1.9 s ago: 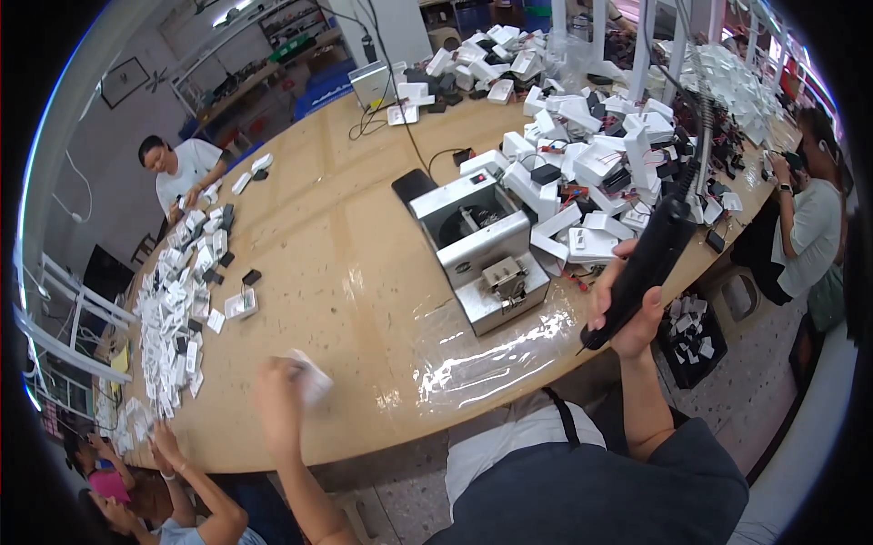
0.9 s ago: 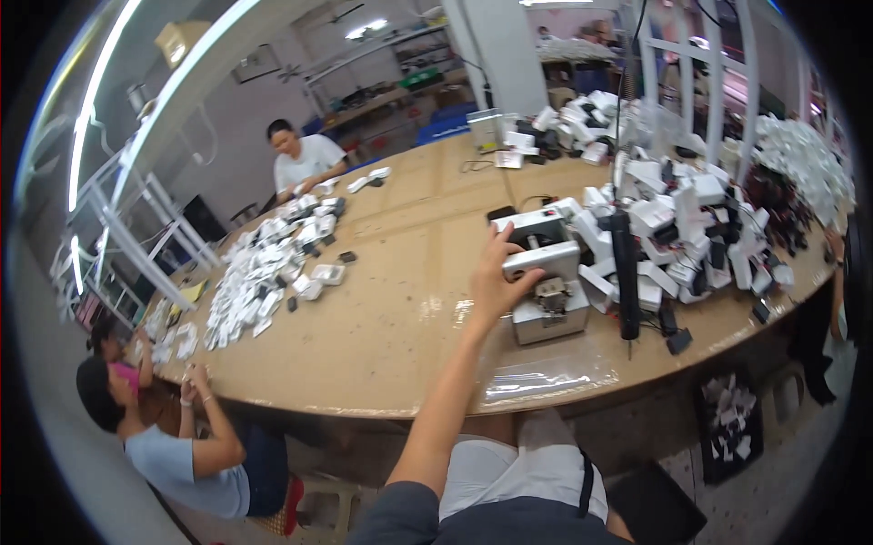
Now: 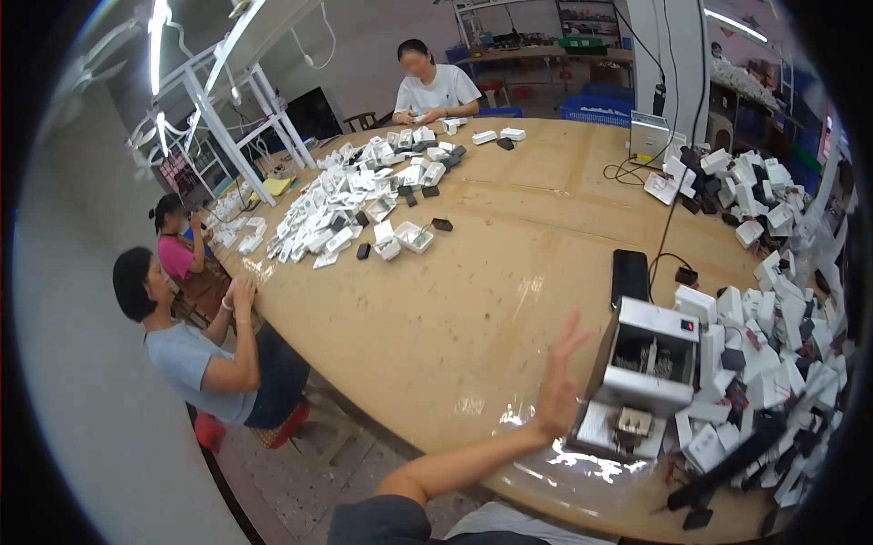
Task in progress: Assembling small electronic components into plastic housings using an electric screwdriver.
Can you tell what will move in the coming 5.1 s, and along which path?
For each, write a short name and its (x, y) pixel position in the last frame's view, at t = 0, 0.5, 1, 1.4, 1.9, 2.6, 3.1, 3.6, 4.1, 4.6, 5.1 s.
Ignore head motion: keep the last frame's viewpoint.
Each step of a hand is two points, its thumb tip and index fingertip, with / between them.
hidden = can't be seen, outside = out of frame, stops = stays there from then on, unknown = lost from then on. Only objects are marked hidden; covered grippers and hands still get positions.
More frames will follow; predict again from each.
white plastic housing with wired circuit board: hidden hidden hidden hidden (755, 463) hidden (558, 523) (550, 498) (551, 496) (567, 494) (557, 505)
left hand: (570, 378)/(580, 328) (419, 525)/(414, 516) (416, 505)/(421, 501) (526, 317)/(534, 302) (641, 451)/(662, 410) (654, 522)/(692, 474) (540, 470)/(551, 462) (551, 474)/(570, 454) (548, 471)/(575, 461) (554, 475)/(568, 462) (554, 498)/(563, 486)
right hand: (610, 527)/(606, 524) (630, 533)/(628, 530) outside/(618, 527) (750, 520)/(734, 513) (753, 458)/(767, 452) unknown

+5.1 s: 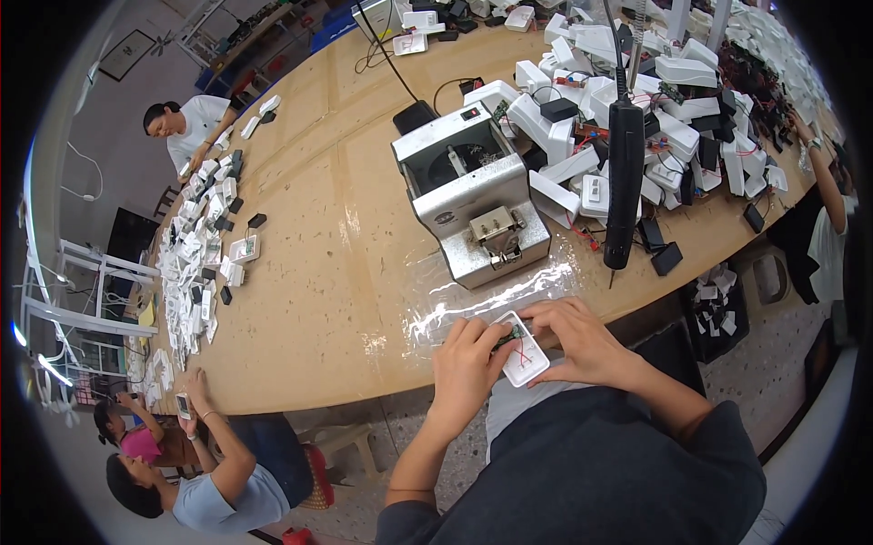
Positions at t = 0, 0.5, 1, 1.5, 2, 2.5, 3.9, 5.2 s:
black electric screwdriver: (623, 184) (626, 176) (585, 142) (541, 156) (492, 173) (477, 160) (545, 277) (680, 213)
white plastic housing with wired circuit board: (518, 349) (521, 351) (529, 338) (531, 335) (531, 337) (530, 337) (537, 345) (253, 269)
left hand: (511, 345)/(506, 329) (518, 342)/(510, 328) (527, 331)/(518, 319) (530, 332)/(523, 321) (531, 333)/(522, 318) (529, 333)/(521, 321) (530, 330)/(523, 316) (545, 159)/(514, 132)
right hand: (532, 383)/(530, 333) (602, 192)/(623, 165) (633, 133)/(548, 117) unknown

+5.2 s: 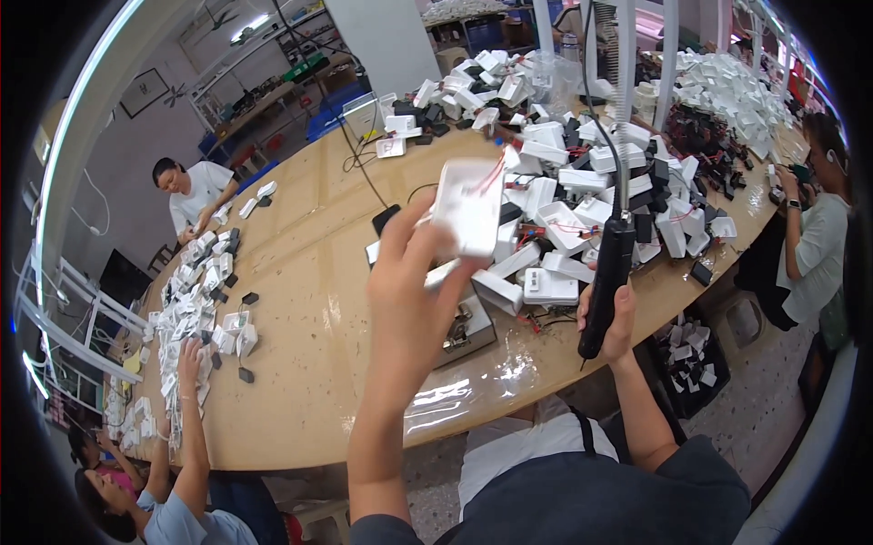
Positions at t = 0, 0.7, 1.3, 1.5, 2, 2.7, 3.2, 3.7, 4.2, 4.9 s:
black electric screwdriver: (608, 286) (565, 275) (565, 275) (565, 275) (565, 275) (565, 275) (565, 275) (564, 266) (443, 247) (438, 258)
white plastic housing with wired circuit board: (469, 206) (449, 454) (478, 437) (474, 408) (477, 410) (481, 405) (481, 404) (477, 405) (471, 407) (469, 406)
left hand: (473, 260)/(446, 243) (490, 460)/(476, 430) (459, 430)/(463, 408) (454, 422)/(458, 389) (478, 415)/(478, 397) (485, 403)/(475, 393) (485, 404)/(478, 393) (491, 405)/(483, 394) stops
right hand: (628, 283)/(591, 262) (479, 449)/(466, 420) (523, 463)/(520, 446) (500, 445)/(503, 431) (494, 441)/(485, 397) (494, 440)/(495, 387) (494, 439)/(492, 392) (553, 273)/(573, 240) (481, 252)/(429, 224) (467, 278)/(421, 241)

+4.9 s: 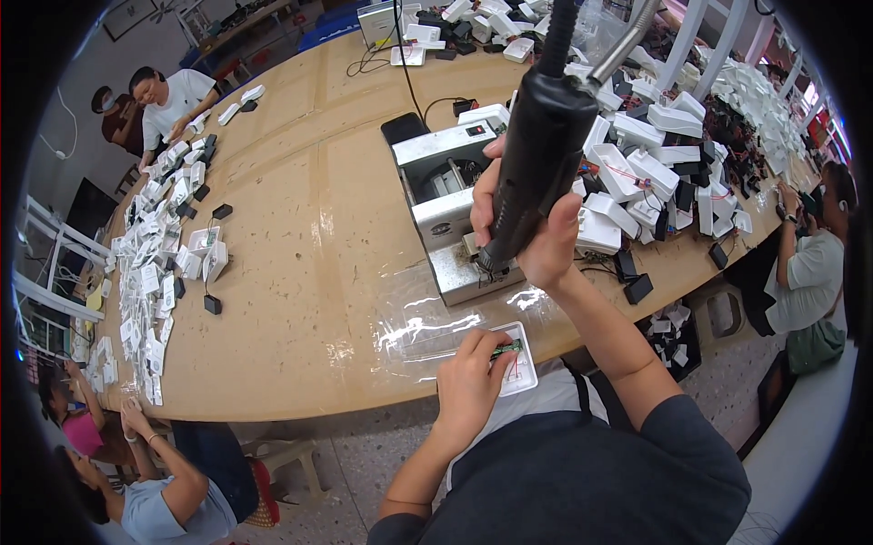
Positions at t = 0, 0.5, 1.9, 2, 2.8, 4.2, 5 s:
black electric screwdriver: (535, 166) (517, 179) (559, 311) (562, 313) (582, 203) stops
white plastic housing with wired circuit board: (511, 360) (512, 358) (515, 366) (516, 365) (247, 274) stops
white plastic housing with wired circuit board: hidden hidden hidden hidden (681, 113) (485, 369) (517, 362)
left hand: (513, 354)/(504, 342) (512, 352)/(504, 338) (509, 352)/(503, 340) (510, 352)/(504, 340) (427, 336)/(427, 311) (476, 394)/(464, 370) (468, 357)/(452, 330)
right hand: (589, 198)/(486, 145) (542, 230)/(487, 153) (579, 363)/(515, 279) (577, 364)/(515, 282) (703, 126)/(698, 103) (508, 394)/(501, 386) (530, 394)/(527, 378)

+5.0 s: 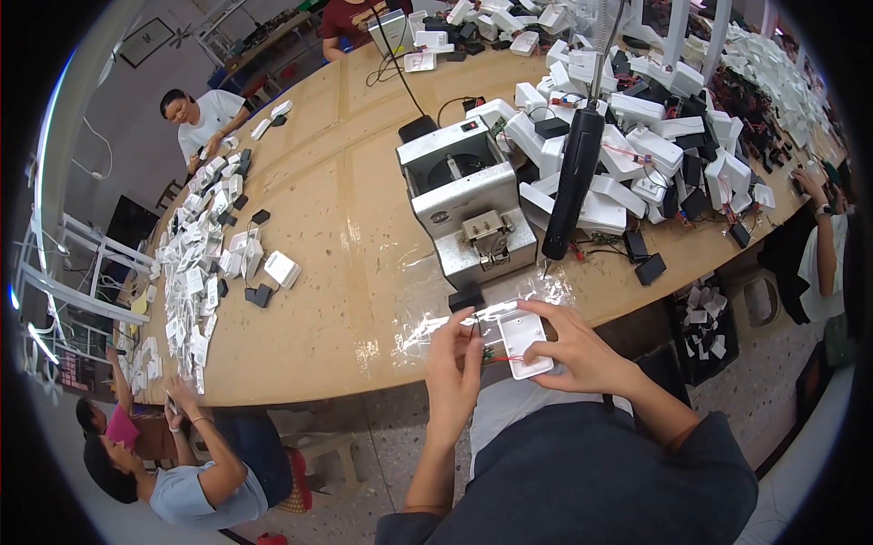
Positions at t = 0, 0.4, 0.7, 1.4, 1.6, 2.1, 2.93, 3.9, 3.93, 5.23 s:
black electric screwdriver: (573, 184) (573, 184) (573, 184) (573, 184) (573, 184) (563, 186) (496, 108) (471, 122) (462, 125) (456, 176)
white plastic housing with wired circuit board: (525, 345) (534, 340) (531, 337) (532, 342) (530, 342) (530, 342) (528, 338) (505, 334) (502, 335) (527, 341)
left hand: (478, 340)/(462, 314) (487, 361)/(504, 335) (512, 339)/(510, 320) (524, 346)/(522, 330) (527, 345)/(521, 329) (532, 341)/(523, 326) (524, 333)/(519, 321) (508, 333)/(502, 320) (506, 333)/(499, 320) (525, 340)/(519, 327)
right hand: (540, 377)/(536, 361) (545, 373)/(532, 359) (545, 372)/(531, 352) (541, 368)/(532, 322) (541, 376)/(537, 322) (555, 204)/(576, 179) (479, 139)/(482, 111) (453, 174)/(473, 122) (446, 177)/(465, 123) (440, 248)/(425, 161)

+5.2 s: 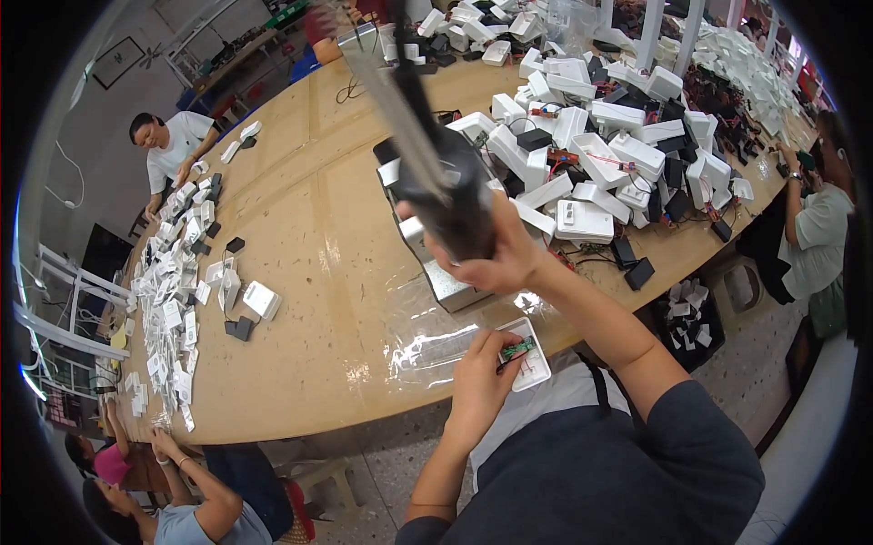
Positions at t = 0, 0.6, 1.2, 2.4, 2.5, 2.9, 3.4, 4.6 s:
black electric screwdriver: (450, 198) (548, 229) (578, 272) (557, 282) (560, 282) (604, 232) (554, 267) (532, 228)
white plastic housing with wired circuit board: (522, 356) (525, 358) (527, 364) (529, 361) (528, 365) (412, 369) (509, 363) (243, 308)
left hand: (521, 355)/(514, 342) (521, 353)/(512, 339) (522, 355)/(514, 339) (520, 350)/(514, 336) (517, 354)/(512, 338) (414, 371)/(403, 361) (507, 354)/(497, 339) (247, 323)/(228, 306)
right hand: (439, 275)/(414, 181) (526, 291)/(497, 218) (554, 331)/(524, 257) (531, 339)/(511, 272) (555, 344)/(502, 278) (616, 238)/(574, 209) (540, 323)/(506, 256) (560, 223)/(553, 202)

